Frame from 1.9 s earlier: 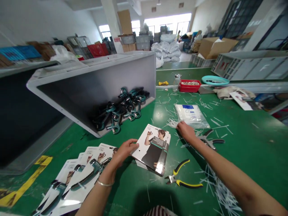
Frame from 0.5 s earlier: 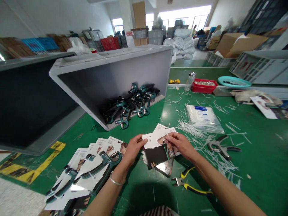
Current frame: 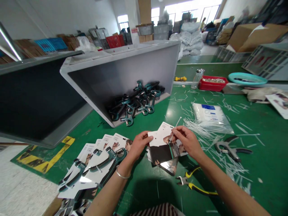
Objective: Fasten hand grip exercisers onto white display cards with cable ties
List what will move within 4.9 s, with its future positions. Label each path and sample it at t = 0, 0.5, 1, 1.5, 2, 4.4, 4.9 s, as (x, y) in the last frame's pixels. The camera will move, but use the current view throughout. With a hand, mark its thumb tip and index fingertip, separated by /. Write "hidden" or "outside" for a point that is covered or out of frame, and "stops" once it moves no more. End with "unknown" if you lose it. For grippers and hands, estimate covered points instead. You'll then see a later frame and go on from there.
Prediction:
white printed display card: (166, 146) (168, 149) (174, 155) (171, 164) (170, 165) (178, 147) (178, 153)
white cable tie: (175, 127) (172, 127) (172, 130) (163, 136) (161, 138) (176, 173) (175, 183)
left hand: (154, 137)/(154, 134) (158, 137)/(159, 134) (158, 134)/(160, 137) (152, 162)/(160, 160) (150, 150)/(155, 148) (171, 145)/(169, 137) (169, 152)/(166, 139)
right hand: (173, 130)/(174, 132) (171, 130)/(167, 130) (169, 134)/(166, 135) (162, 141)/(160, 143) (160, 143)/(158, 143) (182, 141)/(177, 143) (185, 163)/(179, 157)

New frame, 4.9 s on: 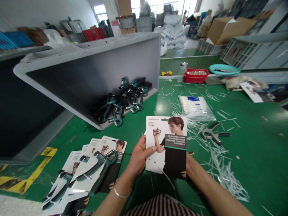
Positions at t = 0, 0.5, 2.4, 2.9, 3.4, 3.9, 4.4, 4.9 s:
white printed display card: (166, 146) (164, 149) (164, 154) (163, 154) (169, 150) (172, 177) (171, 177) (169, 141)
white cable tie: (166, 175) hidden (159, 186) (146, 188) (159, 168) (173, 146) (174, 146) (162, 154)
left hand: (157, 147)/(154, 135) (156, 147)/(153, 134) (150, 146)/(153, 136) (148, 146)/(153, 135) (153, 149)/(156, 142) (150, 167)/(160, 164) (148, 167)/(158, 164) (151, 146)/(153, 141)

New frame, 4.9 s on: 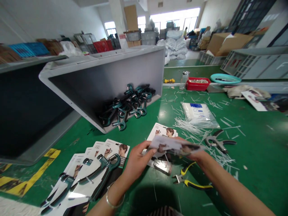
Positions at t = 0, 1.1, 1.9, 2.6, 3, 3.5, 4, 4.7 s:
white printed display card: (173, 146) (163, 145) (163, 149) (191, 203) (194, 208) (194, 201) (163, 152) (157, 144)
white cable tie: (166, 158) (163, 159) (165, 161) (174, 155) (172, 158) (175, 161) (169, 158) (163, 154)
left hand: (155, 150)/(158, 146) (155, 139)/(150, 129) (161, 144)/(159, 141) (156, 202)/(165, 200) (157, 198)/(163, 195) (163, 196)/(170, 196) (157, 148)/(156, 149) (152, 135)/(152, 136)
right hand: (166, 149)/(162, 150) (161, 137)/(158, 139) (162, 141)/(159, 140) (170, 158)/(169, 159) (168, 162)/(168, 164) (170, 172)/(171, 173) unknown

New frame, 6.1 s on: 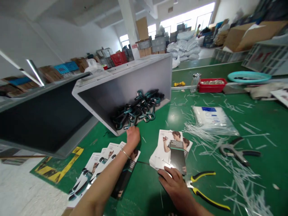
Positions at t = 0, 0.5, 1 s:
teal and black hand grip exerciser: (130, 122) (132, 123) (165, 145)
left hand: (140, 133)/(142, 130) (137, 125)/(136, 126) (167, 129)/(167, 135)
right hand: (166, 185)/(158, 181) (194, 176)/(183, 169) (177, 146)/(177, 147)

